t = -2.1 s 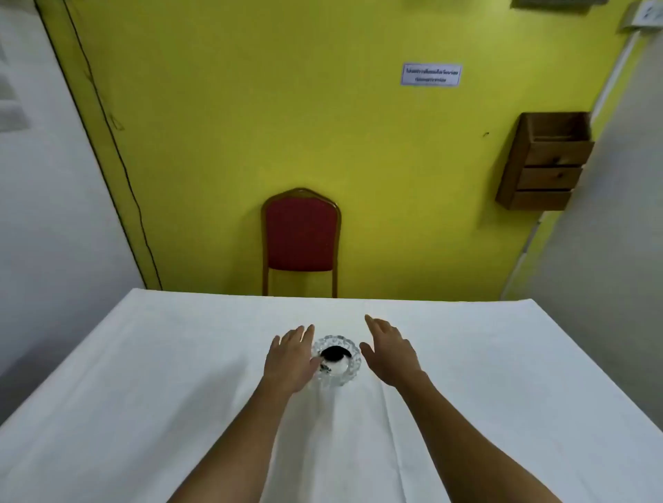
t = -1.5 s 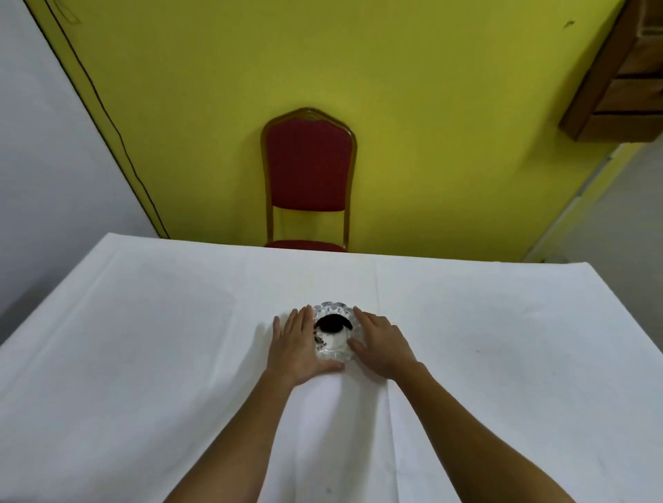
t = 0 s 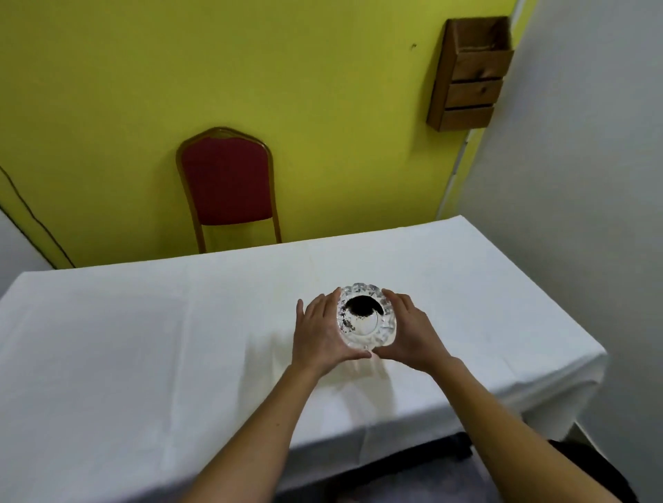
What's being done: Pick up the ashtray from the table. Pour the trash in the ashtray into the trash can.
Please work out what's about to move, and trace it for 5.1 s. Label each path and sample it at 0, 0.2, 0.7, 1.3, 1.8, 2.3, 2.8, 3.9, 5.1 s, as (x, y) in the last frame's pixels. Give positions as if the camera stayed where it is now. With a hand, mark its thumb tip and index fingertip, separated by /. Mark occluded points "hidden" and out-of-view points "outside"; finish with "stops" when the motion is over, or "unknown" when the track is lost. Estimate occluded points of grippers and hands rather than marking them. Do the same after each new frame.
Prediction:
clear glass ashtray: (366, 316) (436, 339) outside outside outside outside outside (627, 495) (643, 499)
left hand: (374, 353)/(337, 289) (440, 382)/(404, 302) outside/(639, 366) outside outside outside (585, 488)/(577, 453) (556, 469)/(559, 443) (563, 475)/(565, 449)
right hand: (372, 351)/(383, 291) (439, 377)/(457, 312) outside outside outside outside outside (646, 497)/(644, 478) outside/(647, 491)

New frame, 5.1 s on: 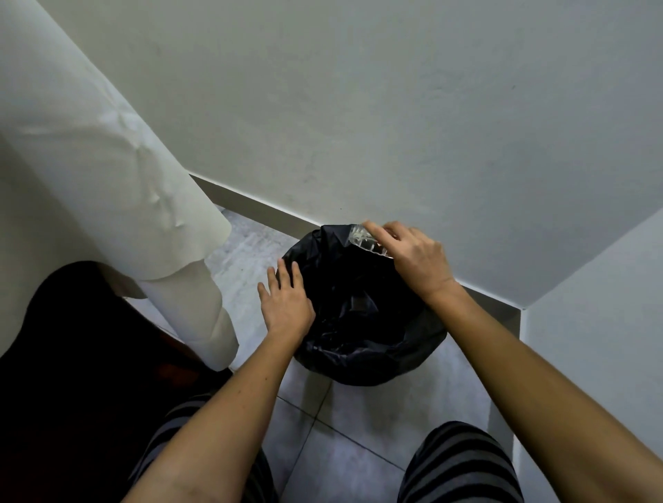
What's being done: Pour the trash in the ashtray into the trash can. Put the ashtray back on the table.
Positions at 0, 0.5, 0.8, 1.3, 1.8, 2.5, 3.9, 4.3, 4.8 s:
clear glass ashtray: (372, 241) (384, 237) (391, 250) (376, 260) (374, 170) hidden hidden hidden hidden
left hand: (305, 294)/(290, 259) (301, 288)/(287, 259) (311, 280)/(291, 253) (379, 295)/(339, 235) (393, 215)/(319, 150) unknown
right hand: (395, 242)/(371, 225) (403, 243)/(372, 222) (413, 242)/(411, 215) (384, 256)/(393, 230) (397, 218)/(389, 133) unknown

